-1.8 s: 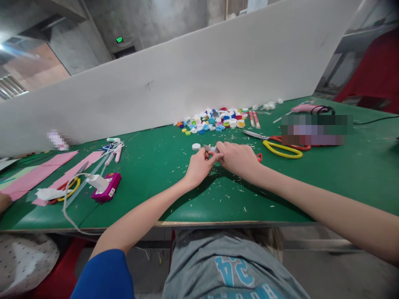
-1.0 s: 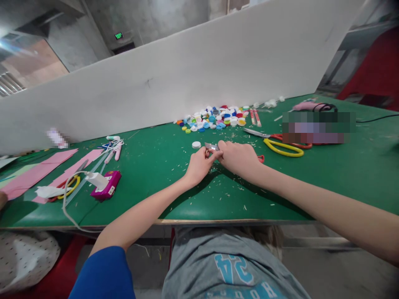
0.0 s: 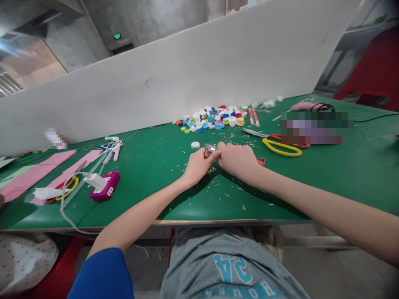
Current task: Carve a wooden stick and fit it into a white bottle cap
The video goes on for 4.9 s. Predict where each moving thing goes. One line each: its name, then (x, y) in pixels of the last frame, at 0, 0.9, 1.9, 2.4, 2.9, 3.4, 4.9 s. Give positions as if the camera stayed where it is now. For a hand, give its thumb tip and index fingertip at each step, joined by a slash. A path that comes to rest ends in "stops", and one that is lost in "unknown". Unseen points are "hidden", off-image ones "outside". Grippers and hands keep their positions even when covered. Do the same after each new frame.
red utility knife: (215, 149) (221, 141) (216, 149) stops
left hand: (219, 150)/(206, 160) (208, 148)/(206, 156) (207, 148)/(209, 154) (216, 149)/(213, 154) (220, 151)/(211, 155) stops
right hand: (219, 154)/(222, 151) (216, 140)/(225, 147) (210, 149)/(219, 154) (215, 151)/(219, 154) stops

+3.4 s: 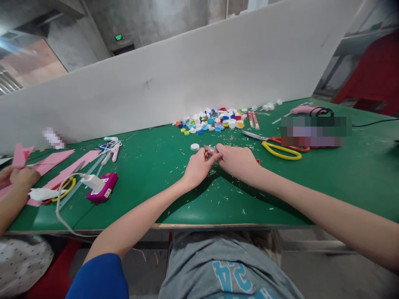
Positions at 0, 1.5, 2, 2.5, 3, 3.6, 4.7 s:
red utility knife: (215, 151) (215, 151) (215, 151) (215, 149) (225, 140) (218, 146) (217, 153)
left hand: (220, 153)/(211, 158) (218, 152)/(209, 159) (220, 153)/(209, 161) (222, 149)/(209, 159) (213, 149)/(201, 160) (208, 148)/(206, 160) (209, 148)/(207, 160)
right hand: (216, 154)/(219, 155) (215, 155)/(219, 156) (217, 154)/(219, 156) (216, 152)/(219, 154) (220, 140)/(228, 146) (213, 147)/(220, 154) (211, 154)/(218, 159)

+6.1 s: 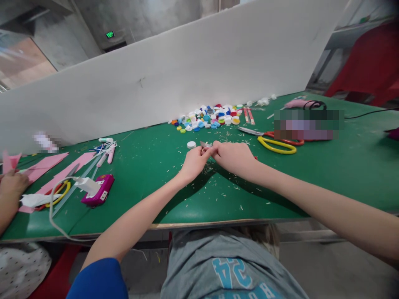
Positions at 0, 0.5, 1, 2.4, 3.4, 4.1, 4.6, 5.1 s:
red utility knife: (211, 147) (211, 146) (224, 133) (214, 147) (212, 147) (219, 141) (214, 145) (214, 148)
left hand: (217, 145)/(204, 157) (216, 144)/(202, 158) (208, 145)/(203, 156) unknown
right hand: (212, 150)/(216, 151) (212, 150)/(216, 150) (218, 132)/(228, 139) (208, 149)/(217, 154) (215, 152)/(217, 152) (213, 142)/(223, 147) (209, 147)/(219, 151) (208, 149)/(217, 153)

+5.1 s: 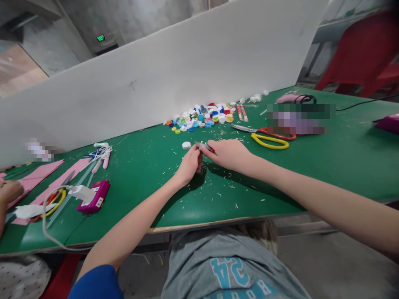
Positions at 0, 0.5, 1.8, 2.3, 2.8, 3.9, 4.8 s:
left hand: (201, 149)/(200, 155) (209, 150)/(204, 155) (212, 149)/(204, 158) (211, 149)/(204, 159) (208, 150)/(195, 160) (208, 149)/(205, 155) (211, 150)/(204, 157)
right hand: (202, 149)/(212, 152) (205, 151)/(212, 153) (210, 152)/(213, 154) (212, 152)/(214, 152) (206, 145)/(218, 149) (204, 150)/(210, 152) (207, 152)/(210, 152)

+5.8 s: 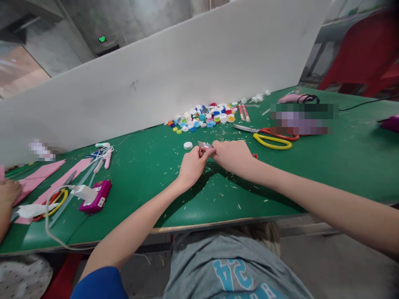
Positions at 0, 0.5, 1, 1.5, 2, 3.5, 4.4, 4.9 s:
red utility knife: (208, 146) (208, 147) (209, 149) (220, 138) (211, 143) (212, 143) (212, 141) (210, 145)
left hand: (214, 147)/(203, 159) (213, 148)/(205, 159) (213, 148)/(207, 160) (205, 146)/(194, 159) (201, 146)/(200, 156) (209, 148)/(197, 158) (202, 146)/(201, 157) (203, 145)/(205, 155)
right hand: (212, 150)/(217, 152) (213, 151)/(217, 153) (214, 152)/(217, 155) (212, 138)/(226, 147) (204, 144)/(215, 149) (209, 143)/(219, 147) (206, 141)/(216, 148) (204, 146)/(215, 151)

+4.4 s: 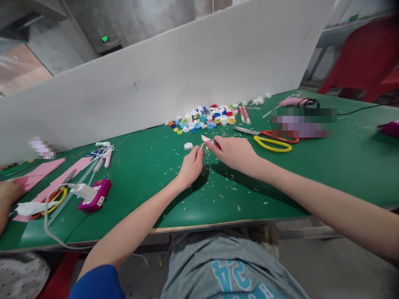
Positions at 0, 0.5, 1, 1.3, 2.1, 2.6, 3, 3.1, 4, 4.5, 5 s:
red utility knife: (213, 142) (210, 146) (209, 147) (209, 147) (209, 150) (208, 150) (208, 148) (208, 148) (212, 143) (216, 137) (206, 148)
left hand: (202, 147)/(201, 158) (203, 146)/(206, 156) (204, 148)/(204, 155) (203, 150)/(204, 155) (208, 152)/(203, 158) (212, 152)/(204, 157) (212, 149)/(206, 157) (213, 149)/(206, 157) (209, 147)/(199, 158) (202, 147)/(201, 157) (202, 150)/(201, 155)
right hand: (206, 142)/(217, 149) (205, 147)/(215, 152) (203, 149)/(214, 155) (203, 149)/(214, 155) (206, 152)/(213, 156) (209, 152)/(213, 154) (210, 151)/(216, 154) (211, 151)/(216, 153) (212, 146)/(218, 147) (211, 137)/(219, 143) (203, 151)/(208, 152)

